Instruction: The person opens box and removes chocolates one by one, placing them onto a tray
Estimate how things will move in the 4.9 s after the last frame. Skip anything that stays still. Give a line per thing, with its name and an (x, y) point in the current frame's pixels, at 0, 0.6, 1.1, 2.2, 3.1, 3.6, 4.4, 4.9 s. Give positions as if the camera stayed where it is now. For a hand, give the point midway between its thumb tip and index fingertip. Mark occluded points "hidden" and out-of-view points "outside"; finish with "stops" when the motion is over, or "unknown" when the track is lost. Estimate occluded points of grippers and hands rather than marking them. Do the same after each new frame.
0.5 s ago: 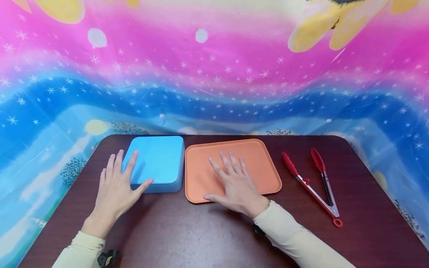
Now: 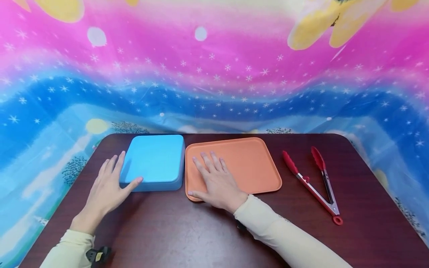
left hand: (132, 165) (129, 167) (128, 172) (129, 171) (129, 171) (127, 171) (125, 164) (121, 158)
right hand: (193, 174) (185, 174) (179, 172) (178, 173) (177, 174) (177, 171) (176, 164) (178, 161)

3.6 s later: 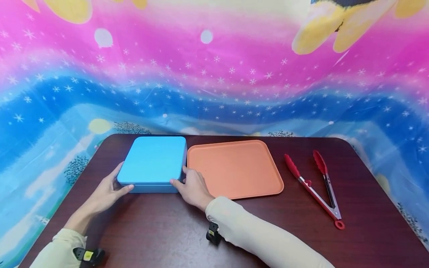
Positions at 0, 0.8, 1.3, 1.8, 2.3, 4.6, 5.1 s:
blue box lid: (153, 159) (152, 156) (153, 153) (153, 156) (151, 168) (120, 228) (120, 229)
left hand: (130, 172) (127, 164) (124, 158) (122, 159) (121, 173) (84, 233) unknown
right hand: (179, 172) (178, 165) (181, 162) (181, 170) (183, 181) (155, 244) (153, 242)

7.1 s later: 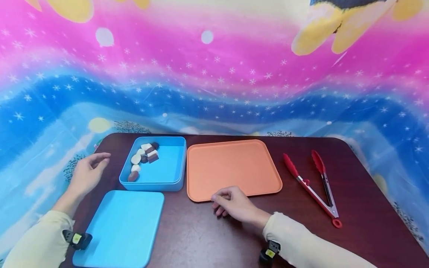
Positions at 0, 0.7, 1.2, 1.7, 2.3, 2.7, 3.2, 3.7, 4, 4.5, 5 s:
red-tipped metal tongs: (316, 188) (316, 188) (316, 188) (316, 188) (317, 186) (317, 185) (322, 173) (298, 168) (279, 169) (252, 169) (228, 167)
left hand: (110, 157) (126, 152) (131, 151) unknown
right hand: (213, 200) (253, 186) (286, 179) (326, 176) (324, 189) (322, 191) (326, 178) (301, 174) (280, 174) (252, 173) (228, 168)

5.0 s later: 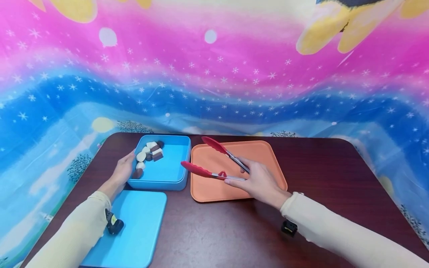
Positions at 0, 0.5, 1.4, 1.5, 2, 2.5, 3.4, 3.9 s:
red-tipped metal tongs: (231, 168) (214, 167) (189, 162) (187, 162) (179, 166) (170, 169) (165, 172) (169, 170)
right hand: (231, 169) (211, 165) (190, 164) (188, 163) (178, 167) (172, 170) (173, 173) (176, 173)

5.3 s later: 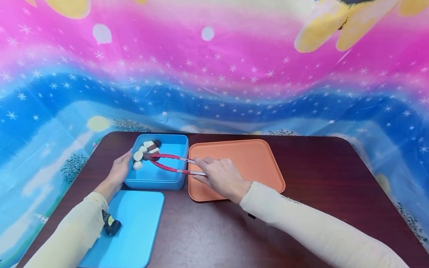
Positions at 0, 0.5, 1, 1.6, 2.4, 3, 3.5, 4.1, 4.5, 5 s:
red-tipped metal tongs: (185, 165) (200, 160) (210, 157) (223, 157) (227, 159) (225, 158) (220, 155) (196, 160) (184, 163) (179, 165)
oval brown chocolate: (147, 156) (164, 148) (175, 142) (191, 142) (200, 148) (197, 151) stops
right hand: (196, 171) (207, 164) (214, 160) (225, 161) (230, 166) (229, 168) (221, 160) (200, 166) (188, 171) (183, 174)

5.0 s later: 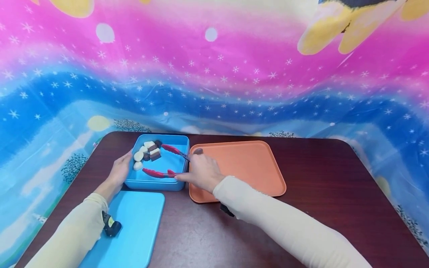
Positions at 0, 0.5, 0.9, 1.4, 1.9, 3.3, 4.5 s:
red-tipped metal tongs: (180, 166) (177, 165) (176, 164) (177, 162) (179, 164) (216, 163) (238, 165)
rectangular brown chocolate: (156, 156) (156, 156) (156, 156) (155, 156) (153, 153) (185, 147) (212, 152)
right hand: (184, 175) (180, 175) (180, 173) (182, 173) (184, 170) (221, 169) (243, 174)

